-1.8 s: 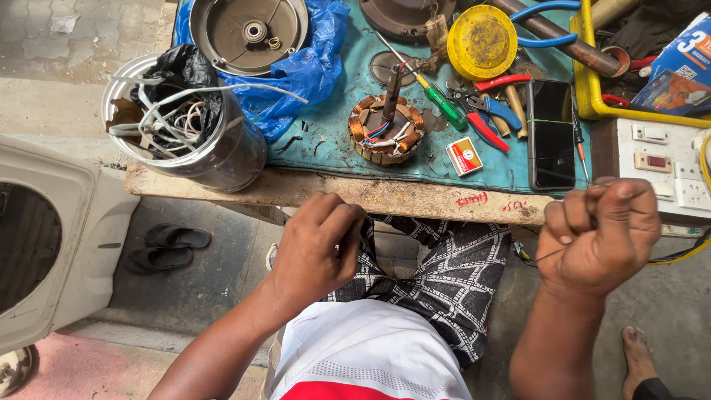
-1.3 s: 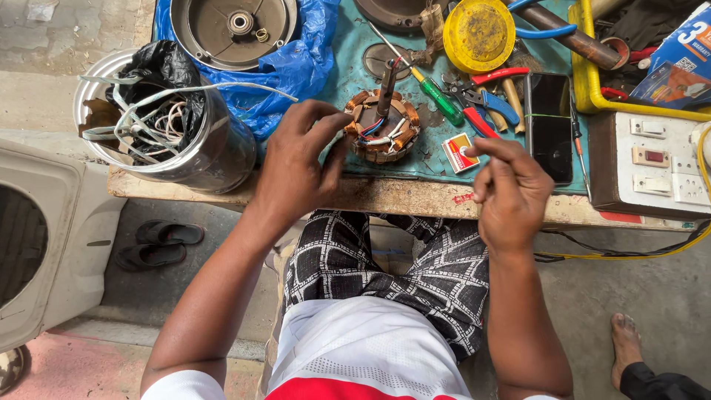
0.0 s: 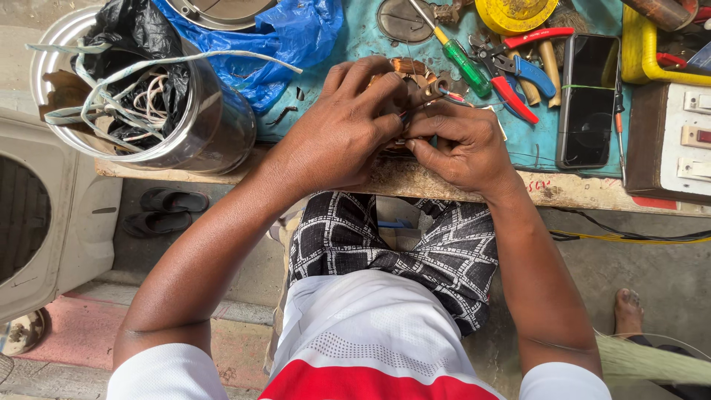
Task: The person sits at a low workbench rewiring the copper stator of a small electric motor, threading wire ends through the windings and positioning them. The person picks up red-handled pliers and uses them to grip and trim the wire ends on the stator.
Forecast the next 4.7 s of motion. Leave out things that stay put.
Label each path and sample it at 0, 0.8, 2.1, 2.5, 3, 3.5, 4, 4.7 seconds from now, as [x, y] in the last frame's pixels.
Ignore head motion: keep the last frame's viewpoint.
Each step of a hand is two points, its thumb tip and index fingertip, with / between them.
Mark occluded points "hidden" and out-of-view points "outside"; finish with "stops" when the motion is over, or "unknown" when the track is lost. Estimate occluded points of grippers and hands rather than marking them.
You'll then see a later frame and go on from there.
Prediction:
copper-wound motor stator with shaft: [404, 109] [394, 114] [391, 112] [394, 113] [396, 109] stops
thin dark binding thread: hidden hidden [413, 117] [449, 156] [437, 177] [439, 188] [421, 179] [408, 179]
left hand: [375, 150]/[390, 127] [375, 139]/[386, 126] [400, 138]/[395, 130] [402, 147]/[396, 141] stops
right hand: [412, 144]/[410, 133] [400, 138]/[399, 128] [435, 122]/[424, 108] [507, 168]/[510, 147] [465, 202]/[476, 194] [448, 210]/[455, 208] [433, 206]/[440, 205] [413, 208]/[419, 205]

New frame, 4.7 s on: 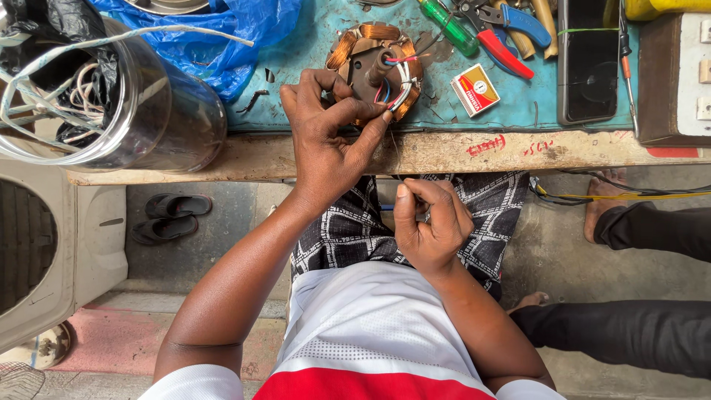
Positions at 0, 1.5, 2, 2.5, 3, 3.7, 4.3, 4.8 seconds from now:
thin dark binding thread: [394, 153] [397, 134] [395, 133] [390, 126] [390, 131] [391, 127] [392, 133] hidden
right hand: [404, 183]/[410, 180] [403, 151]/[412, 148] [398, 144]/[408, 145] [390, 136]/[399, 135] [386, 140]/[399, 132] [390, 129]/[399, 133] [400, 132]/[411, 116] [408, 98]/[395, 57]

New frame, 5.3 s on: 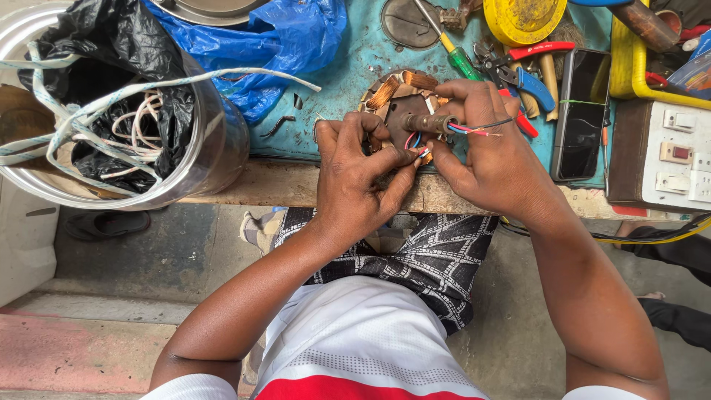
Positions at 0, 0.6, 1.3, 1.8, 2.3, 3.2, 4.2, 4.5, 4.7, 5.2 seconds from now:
copper-wound motor stator with shaft: [408, 120] [409, 120] [408, 121] [412, 122] [413, 126] [410, 128] [426, 125] [427, 123] [426, 126] [422, 119]
thin dark binding thread: hidden hidden [458, 137] [432, 174] [415, 180] hidden hidden hidden hidden hidden
left hand: [413, 170]/[412, 158] [414, 170]/[416, 154] [414, 168]/[412, 156] [417, 166]/[420, 152] [417, 162]/[418, 150] [410, 162]/[417, 148] [423, 108]/[418, 103] [429, 105]/[422, 100] [435, 105]/[428, 101] [440, 120]/[434, 97]
right hand: [436, 152]/[430, 111] [433, 151]/[429, 113] [454, 146]/[470, 102] [459, 172]/[473, 152] [418, 181]/[426, 180] [444, 152]/[450, 141] [450, 141]/[449, 129] [456, 129]/[453, 116] [454, 120]/[453, 113] [444, 113]/[447, 91]

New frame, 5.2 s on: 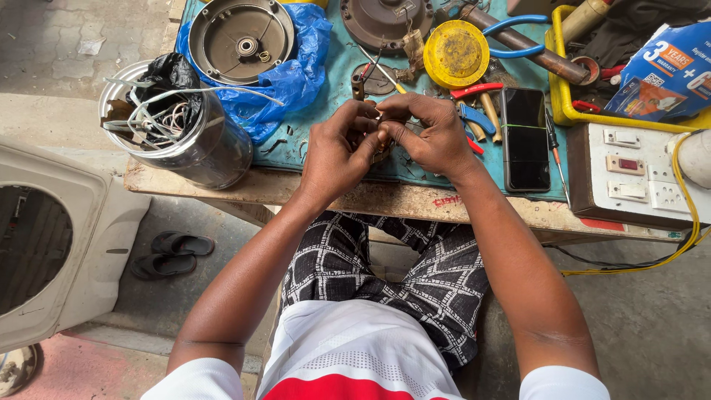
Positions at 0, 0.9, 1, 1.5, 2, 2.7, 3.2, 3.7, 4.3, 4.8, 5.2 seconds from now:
left hand: [380, 132]/[373, 116] [378, 130]/[371, 124] [373, 130]/[369, 126] [370, 123]/[367, 122] [374, 125]/[365, 126] [379, 133]/[377, 134] [377, 133]/[370, 131] [376, 130]/[369, 131] [382, 139]/[378, 134] [369, 140]/[352, 126] [368, 140]/[351, 125]
right hand: [384, 128]/[381, 111] [387, 133]/[379, 121] [386, 134]/[385, 119] [387, 151]/[394, 142] [388, 137]/[398, 126] [390, 127]/[393, 120] [385, 145]/[384, 126] [388, 139]/[389, 127] [379, 139]/[378, 122] [382, 139]/[376, 130] [382, 146]/[384, 134]

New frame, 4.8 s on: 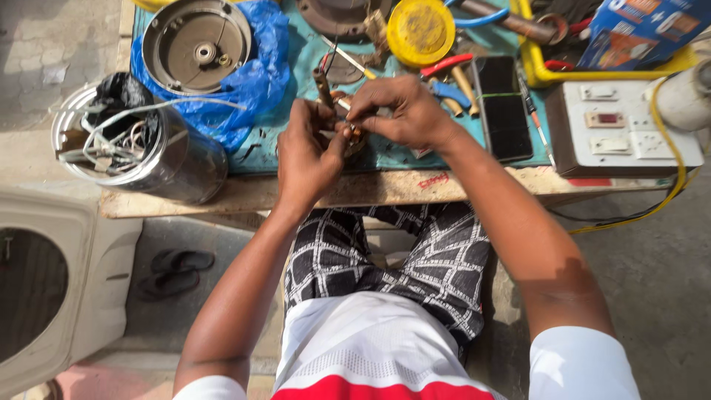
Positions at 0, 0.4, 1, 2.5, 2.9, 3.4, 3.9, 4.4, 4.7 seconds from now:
thin dark binding thread: hidden hidden hidden hidden [378, 131] [375, 137] [377, 151] [354, 135] [356, 137]
left hand: [346, 129]/[326, 117] [344, 129]/[325, 117] [338, 152]/[342, 134] [334, 130]/[334, 104] [343, 124]/[341, 119] [345, 119]/[343, 115] [341, 121]/[340, 116] [344, 119]/[336, 117] [340, 123]/[335, 115]
right hand: [357, 127]/[350, 119] [359, 134]/[358, 121] [353, 113]/[365, 100] [359, 121]/[359, 112] [361, 127]/[363, 118] [362, 123]/[368, 122] [358, 129]/[368, 133] [356, 139]/[360, 140] [365, 119]/[362, 130]

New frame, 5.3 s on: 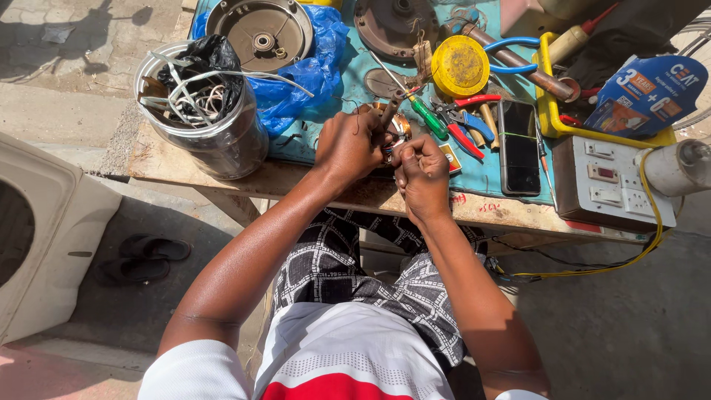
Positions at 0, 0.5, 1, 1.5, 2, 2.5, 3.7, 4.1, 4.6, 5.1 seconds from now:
thin dark binding thread: hidden hidden hidden hidden [369, 186] hidden [383, 149] [383, 135] [379, 140] hidden
left hand: [391, 137]/[381, 131] [393, 138]/[397, 148] [398, 148]/[383, 162] [393, 144]/[383, 154] [379, 166]/[385, 154] [373, 161]/[371, 154] [372, 140]/[361, 147] [375, 135]/[364, 137] [372, 132]/[365, 132] [371, 135]/[363, 139]
right hand: [400, 139]/[402, 148] [409, 181]/[394, 162] [388, 139]/[389, 132] [388, 139]/[388, 136] [384, 139]/[385, 134] [390, 142]/[391, 133] [389, 154]/[389, 154] [398, 139]/[398, 145] [391, 136]/[394, 142] [387, 150]/[389, 145]

